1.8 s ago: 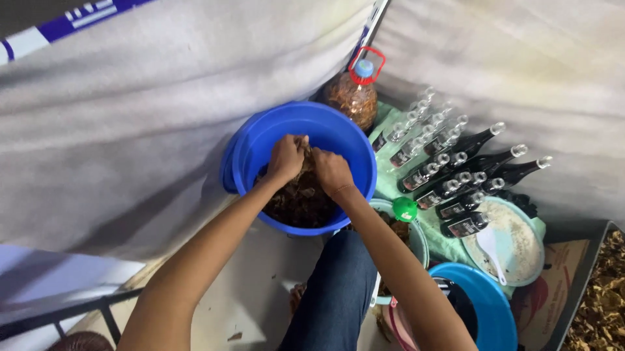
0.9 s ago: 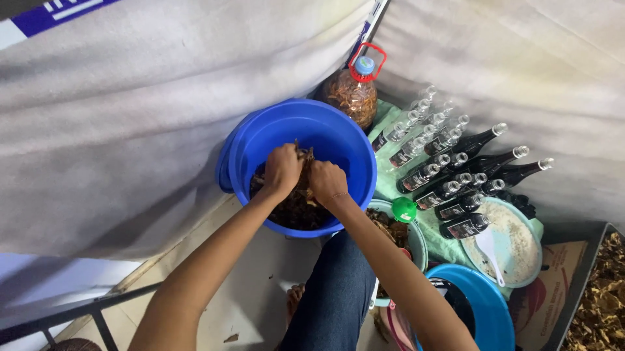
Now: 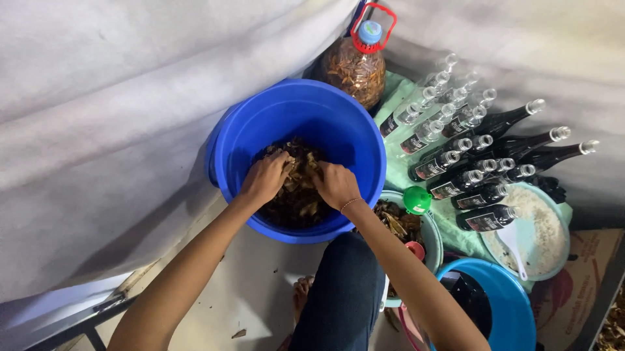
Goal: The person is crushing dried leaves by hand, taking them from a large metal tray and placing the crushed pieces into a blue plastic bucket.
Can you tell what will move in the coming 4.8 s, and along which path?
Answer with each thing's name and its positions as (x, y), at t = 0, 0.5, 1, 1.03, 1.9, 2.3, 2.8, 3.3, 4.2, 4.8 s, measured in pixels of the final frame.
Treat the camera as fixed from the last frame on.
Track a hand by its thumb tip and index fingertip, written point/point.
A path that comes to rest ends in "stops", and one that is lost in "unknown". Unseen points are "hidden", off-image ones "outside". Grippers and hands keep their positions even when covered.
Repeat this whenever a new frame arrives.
left hand: (288, 165)/(287, 160) (289, 172)/(289, 163) (292, 185)/(280, 162) (291, 187)/(279, 164) (440, 251)/(451, 235) outside outside outside outside outside
right hand: (318, 176)/(322, 174) (322, 168)/(327, 176) (323, 188)/(313, 167) (319, 193)/(313, 167) outside outside outside outside outside outside

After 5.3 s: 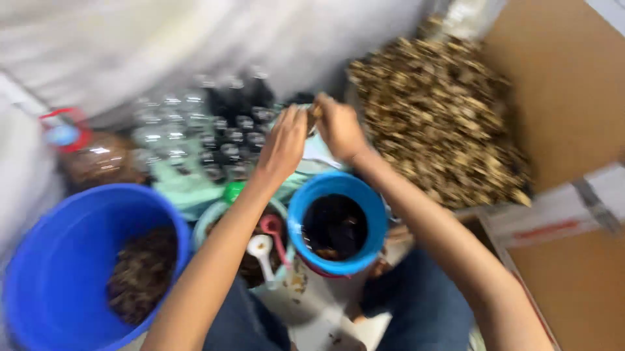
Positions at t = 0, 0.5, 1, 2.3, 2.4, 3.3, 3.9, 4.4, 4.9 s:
handful of dried brown leaves: (312, 117) (73, 247) (91, 263) (72, 272) (80, 268) (84, 275) hidden hidden hidden
left hand: (297, 127)/(302, 111) (57, 254)/(65, 263) (83, 279)/(76, 266) (72, 275)/(70, 298) (77, 277)/(77, 285) (76, 292)/(58, 272) (50, 285)/(21, 271) (7, 295)/(8, 279) (33, 300)/(55, 260)
right hand: (316, 119)/(313, 110) (90, 242)/(91, 240) (111, 258)/(93, 251) (68, 261)/(86, 251) (81, 254)/(83, 246) (98, 252)/(77, 252) (77, 258)/(78, 247) (48, 281)/(48, 274) (31, 327)/(21, 287)

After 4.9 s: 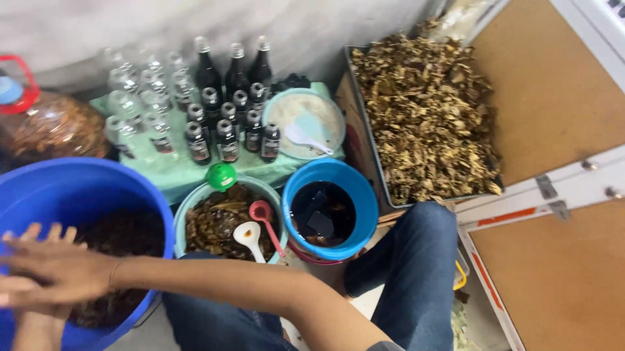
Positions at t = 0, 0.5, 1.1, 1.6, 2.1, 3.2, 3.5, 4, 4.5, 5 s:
handful of dried brown leaves: hidden hidden hidden hidden hidden hidden hidden (422, 104) (428, 99) (448, 85)
left hand: (3, 267)/(27, 224) (227, 158)/(224, 132) (435, 138)/(430, 109) (436, 140)/(430, 116) (435, 132)/(433, 113) (393, 155)/(393, 137) (414, 117)/(426, 91) (404, 113)/(414, 97) (421, 97)/(420, 97) (438, 81)/(443, 75)
right hand: (16, 292)/outside (209, 210)/(205, 156) (451, 140)/(477, 116) (472, 144)/(489, 129) (472, 138)/(476, 127) (422, 109)/(441, 84) (417, 116)/(432, 97) (423, 113)/(430, 99) (438, 105)/(435, 92) (460, 88)/(460, 74)

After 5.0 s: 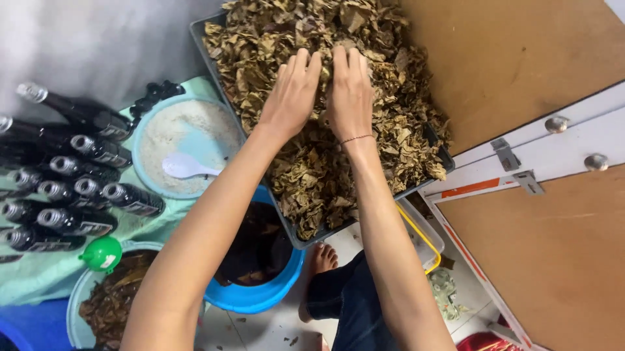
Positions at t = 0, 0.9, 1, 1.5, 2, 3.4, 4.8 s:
handful of dried brown leaves: (326, 72) (327, 86) (326, 88) (128, 165) outside outside outside
left hand: (311, 72)/(316, 58) (309, 106)/(316, 75) (316, 105)/(317, 72) (137, 187)/(100, 142) outside outside outside
right hand: (346, 72)/(336, 51) (339, 94)/(339, 65) (335, 91)/(336, 65) (132, 182)/(112, 147) outside outside outside

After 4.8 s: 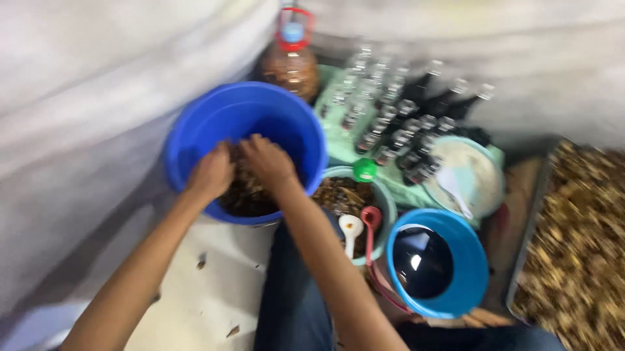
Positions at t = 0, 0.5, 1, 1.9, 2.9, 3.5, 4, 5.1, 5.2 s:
left hand: (232, 166)/(223, 155) (219, 147)/(207, 156) (304, 148)/(304, 139) outside outside outside outside outside outside
right hand: (253, 153)/(250, 141) (247, 153)/(249, 156) (390, 171)/(391, 151) outside outside outside outside outside outside

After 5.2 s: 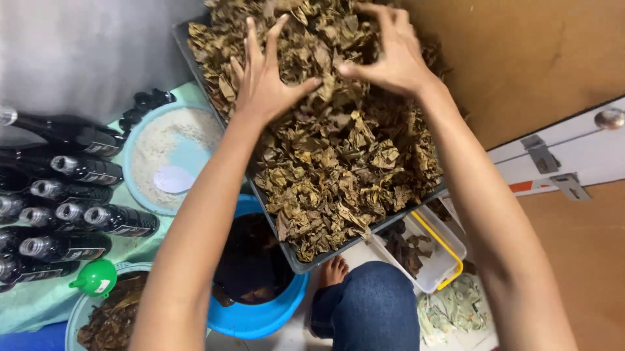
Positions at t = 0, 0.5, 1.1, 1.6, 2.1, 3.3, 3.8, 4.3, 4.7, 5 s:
large handful of dried brown leaves: hidden hidden hidden (323, 100) (324, 103) (319, 70) (325, 76) (181, 123) outside outside
left hand: (323, 79)/(284, 16) (319, 122)/(316, 71) (295, 111)/(302, 87) (301, 127)/(307, 65) (286, 113)/(310, 83) (275, 101)/(297, 57) (312, 97)/(318, 69) (229, 122)/(72, 98) outside outside
right hand: (335, 70)/(357, 1) (316, 111)/(333, 61) (346, 110)/(345, 79) (343, 110)/(337, 80) (344, 88)/(349, 79) (335, 55)/(345, 44) (337, 54)/(343, 40) (154, 117)/(154, 111) unknown

